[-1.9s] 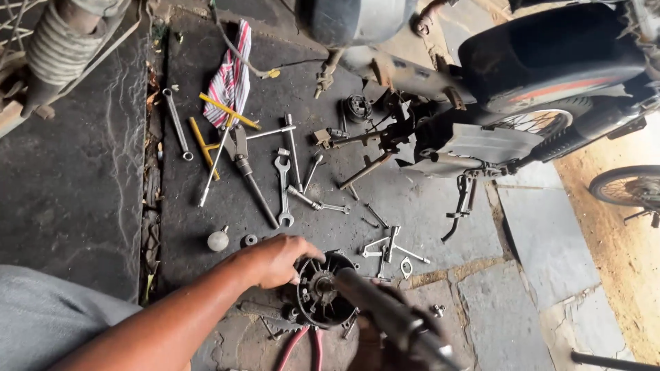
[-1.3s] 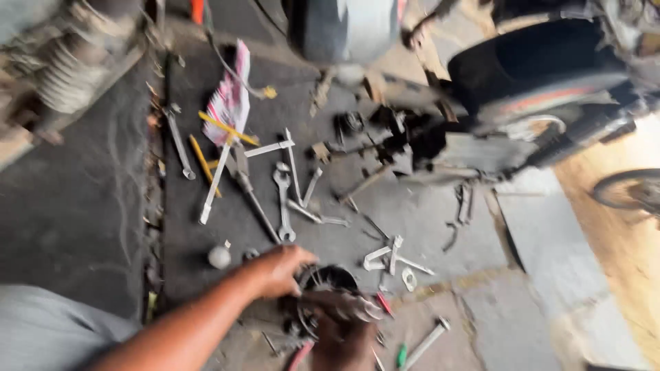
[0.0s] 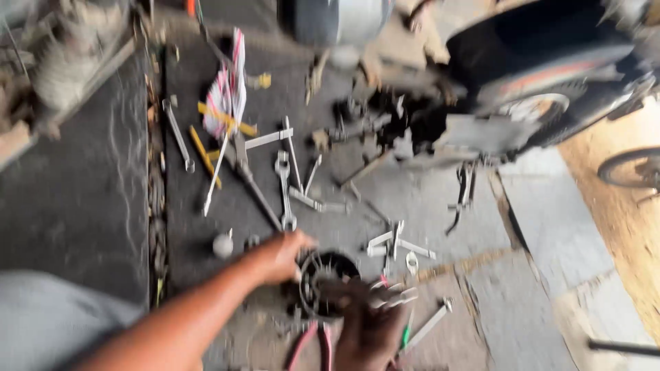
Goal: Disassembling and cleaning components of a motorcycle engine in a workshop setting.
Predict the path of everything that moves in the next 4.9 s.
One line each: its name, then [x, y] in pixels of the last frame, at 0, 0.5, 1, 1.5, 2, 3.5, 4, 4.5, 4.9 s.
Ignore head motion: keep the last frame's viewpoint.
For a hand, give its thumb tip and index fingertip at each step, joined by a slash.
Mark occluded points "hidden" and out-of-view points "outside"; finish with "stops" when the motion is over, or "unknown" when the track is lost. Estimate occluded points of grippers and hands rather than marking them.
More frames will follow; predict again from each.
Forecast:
steel impact driver: [356, 294] [342, 325] [320, 287] [325, 283] [342, 290] [309, 272] [298, 272] [272, 279] [296, 279]
left hand: [297, 283]/[314, 254] [297, 283]/[323, 256] [287, 278]/[320, 284] [314, 250]/[331, 245] [377, 359]/[387, 349] [340, 272]/[321, 283] [329, 300]/[315, 292] [310, 276]/[297, 280] [302, 308]/[317, 285]
right hand: [349, 304]/[374, 289] [352, 349]/[353, 317] [324, 290]/[329, 289] [338, 292]/[362, 268] [382, 324]/[348, 296] unknown

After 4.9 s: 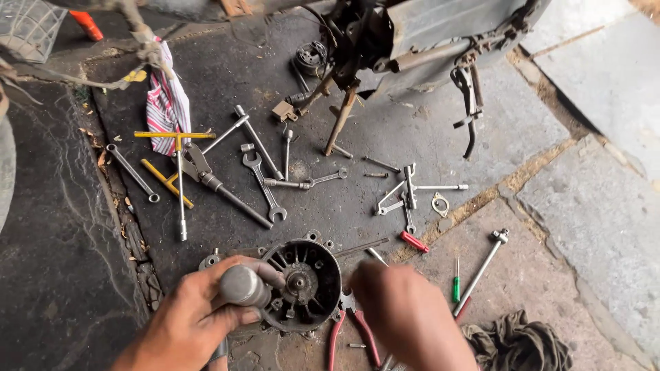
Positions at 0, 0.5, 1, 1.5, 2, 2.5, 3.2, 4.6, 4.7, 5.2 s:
steel impact driver: [244, 285] [245, 288] [245, 291] [246, 295] hidden hidden hidden [245, 308] [239, 312] [241, 307]
left hand: [260, 315]/[276, 280] [268, 309]/[267, 285] [254, 302]/[265, 283] [271, 301]/[265, 284] [272, 321]/[270, 278] [264, 326]/[276, 298] [263, 297]/[275, 284] [264, 315]/[275, 291] [269, 317]/[277, 290] [270, 310]/[275, 287]
right hand: [350, 278]/[361, 285] [222, 329]/[230, 319] [192, 343]/[183, 335] [212, 334]/[227, 301] [235, 333]/[248, 295] [222, 362]/[200, 332] [274, 314]/[264, 291] [223, 352]/[233, 304] [232, 348]/[242, 297] [247, 339]/[221, 311]

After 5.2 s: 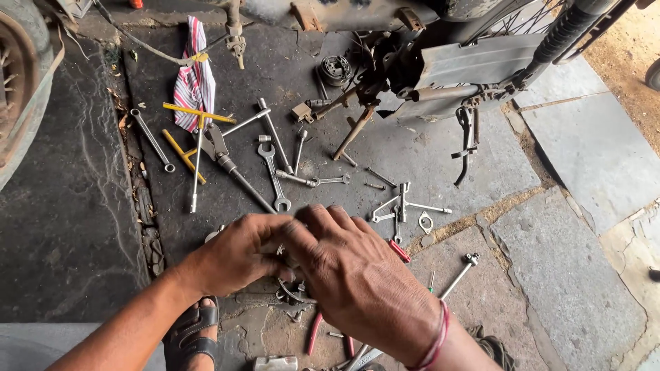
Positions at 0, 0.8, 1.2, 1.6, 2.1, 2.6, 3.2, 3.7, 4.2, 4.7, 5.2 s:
left hand: [299, 266]/[303, 250] [304, 274]/[311, 232] [299, 276]/[315, 231] [297, 273]/[309, 235] [300, 273]/[310, 241] [298, 284]/[301, 253] [305, 277]/[308, 266] [301, 273]/[312, 247] [302, 264]/[304, 238] [292, 274]/[300, 244] [301, 273]/[304, 234]
right hand: [302, 266]/[284, 243] [284, 270]/[294, 236] [293, 271]/[284, 241] [287, 273]/[284, 250] [279, 271]/[282, 236] [301, 262]/[285, 240] [263, 279]/[280, 238] [292, 269]/[279, 242] [279, 266]/[285, 234] [289, 268]/[279, 243] [288, 262]/[292, 236]

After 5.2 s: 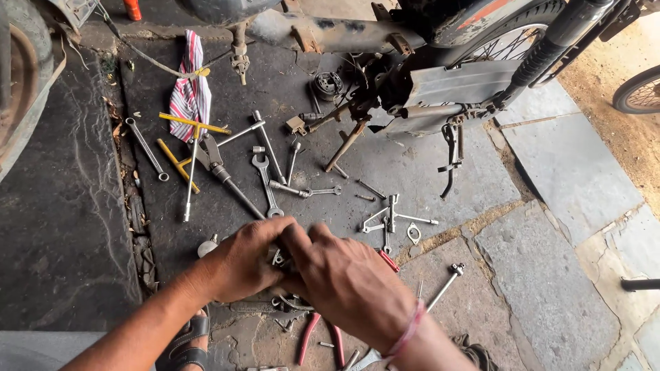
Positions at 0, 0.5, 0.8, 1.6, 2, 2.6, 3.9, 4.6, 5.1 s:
steel impact driver: [279, 257] [279, 249] [279, 246] [289, 243] [284, 236] hidden hidden [389, 228] [389, 311]
left hand: [297, 287]/[299, 247] [298, 263]/[309, 237] [300, 257]/[304, 227] [302, 260]/[309, 230] [307, 256]/[309, 227] [302, 252]/[300, 227] [298, 253]/[296, 230] [280, 238]/[293, 235] [274, 234]/[286, 241]
right hand: [287, 276]/[291, 250] [288, 259]/[275, 239] [292, 246]/[289, 223] [292, 235]/[285, 212] [282, 246]/[290, 213] [288, 226]/[288, 205] [277, 240]/[282, 207] [415, 205]/[421, 195] [400, 321]/[399, 317]

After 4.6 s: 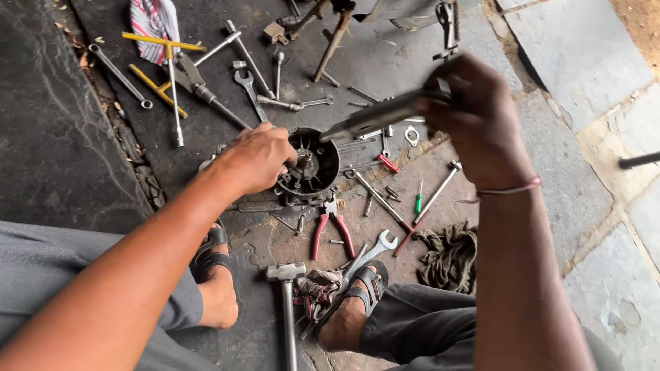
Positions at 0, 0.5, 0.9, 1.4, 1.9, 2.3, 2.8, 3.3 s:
steel impact driver: [384, 113] [397, 227] [388, 236] [389, 236] [376, 227] stops
small metal screw: hidden hidden hidden hidden hidden [303, 147] [308, 74] [259, 89]
left hand: [280, 167]/[293, 162] [273, 164]/[287, 170] [271, 156]/[277, 165] [272, 167]/[277, 169] [278, 163]/[281, 157] [289, 148]/[291, 140] [283, 84]/[290, 66] [226, 99]/[230, 82]
right hand: [416, 108]/[422, 95] [409, 238]/[408, 235] [392, 253]/[390, 251] [392, 254]/[394, 256] [422, 218]/[423, 220] [367, 151]/[362, 151] [292, 191]/[303, 176] [287, 188]/[301, 176]

